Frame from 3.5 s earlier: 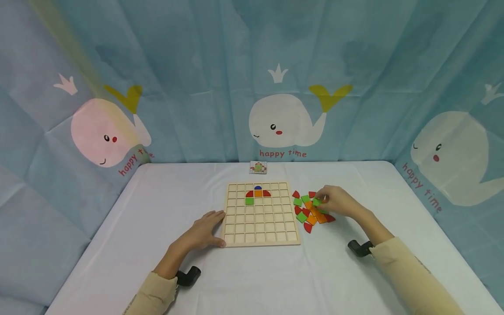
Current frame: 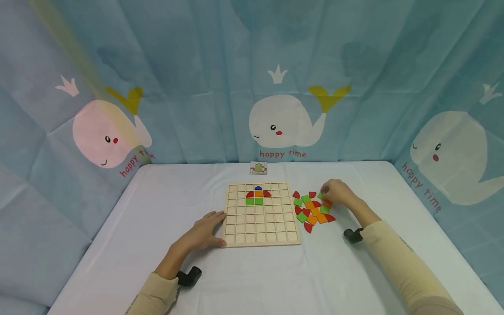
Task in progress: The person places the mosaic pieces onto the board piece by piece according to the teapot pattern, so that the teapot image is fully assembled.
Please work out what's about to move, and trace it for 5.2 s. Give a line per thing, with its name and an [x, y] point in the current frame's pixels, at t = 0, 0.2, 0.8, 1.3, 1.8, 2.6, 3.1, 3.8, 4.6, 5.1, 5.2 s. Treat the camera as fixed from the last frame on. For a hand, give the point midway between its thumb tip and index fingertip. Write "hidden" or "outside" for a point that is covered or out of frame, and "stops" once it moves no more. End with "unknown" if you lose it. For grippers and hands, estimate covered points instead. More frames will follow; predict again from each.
green square tile: [321, 196] [321, 195] [320, 190] [306, 190] [286, 193] [267, 200] stops
right hand: [317, 197] [317, 198] [315, 194] [301, 194] [280, 196] [261, 203] [266, 198] [298, 190] [322, 205] stops

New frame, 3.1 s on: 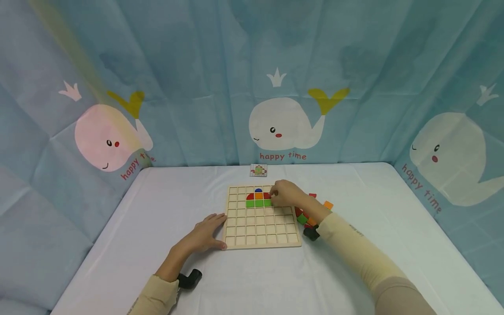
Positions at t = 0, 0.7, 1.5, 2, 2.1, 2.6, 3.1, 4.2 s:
orange square tile: [328, 206] [328, 206] [328, 206] [328, 205] [328, 204] [312, 199] [282, 199] [250, 211]
right hand: [266, 200] [298, 192] [322, 207] [324, 206] [324, 206] [305, 200] [275, 203] [246, 215]

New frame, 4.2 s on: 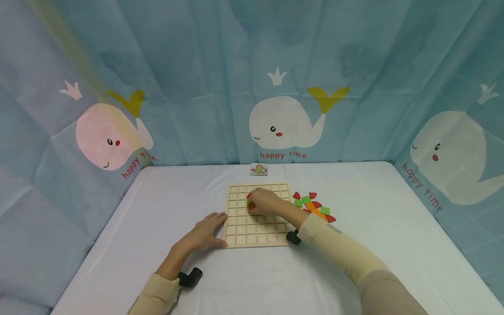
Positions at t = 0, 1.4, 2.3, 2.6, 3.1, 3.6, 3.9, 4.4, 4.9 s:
green square tile: hidden hidden [308, 198] [309, 198] [307, 196] [291, 196] [281, 197] [269, 203] [260, 209]
right hand: [246, 213] [294, 198] [304, 199] [305, 200] [302, 199] [286, 198] [275, 202] [262, 207] [255, 212]

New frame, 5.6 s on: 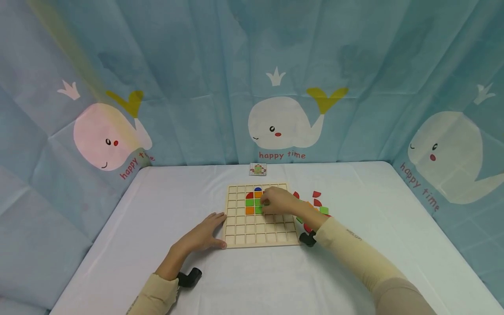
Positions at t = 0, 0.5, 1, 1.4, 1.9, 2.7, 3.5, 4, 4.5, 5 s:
orange square tile: [308, 206] [308, 206] [308, 206] [308, 206] [308, 206] [307, 205] [308, 200] [291, 201] [272, 206] [268, 210]
right hand: [257, 210] [281, 203] [307, 206] [312, 211] [307, 211] [301, 207] [300, 205] [284, 205] [266, 210] [262, 212]

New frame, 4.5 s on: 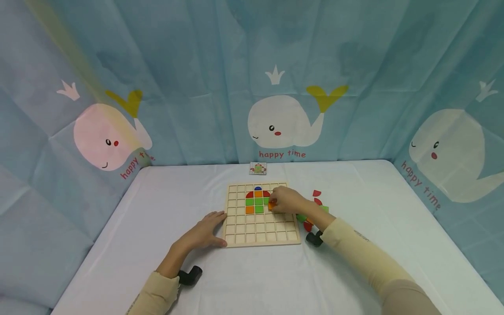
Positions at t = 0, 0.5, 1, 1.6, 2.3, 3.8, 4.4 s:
green square tile: [324, 209] [324, 209] [324, 209] [324, 209] [324, 208] [293, 206] [266, 211]
right hand: [266, 209] [262, 211] [262, 210] [291, 202] [319, 211] [287, 208] [260, 215]

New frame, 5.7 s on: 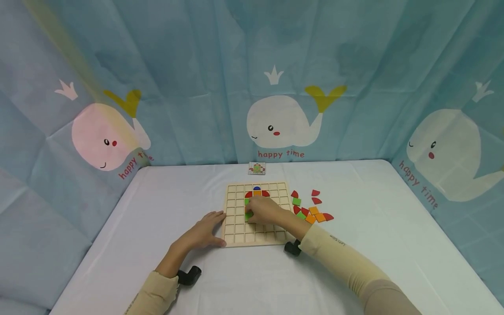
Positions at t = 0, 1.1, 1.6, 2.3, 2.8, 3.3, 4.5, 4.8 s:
orange square tile: [313, 210] [313, 210] [313, 210] [313, 210] [317, 209] [312, 208] [271, 211] [263, 214]
right hand: [242, 221] [256, 213] [289, 206] [306, 212] [309, 212] [307, 212] [265, 215] [257, 218]

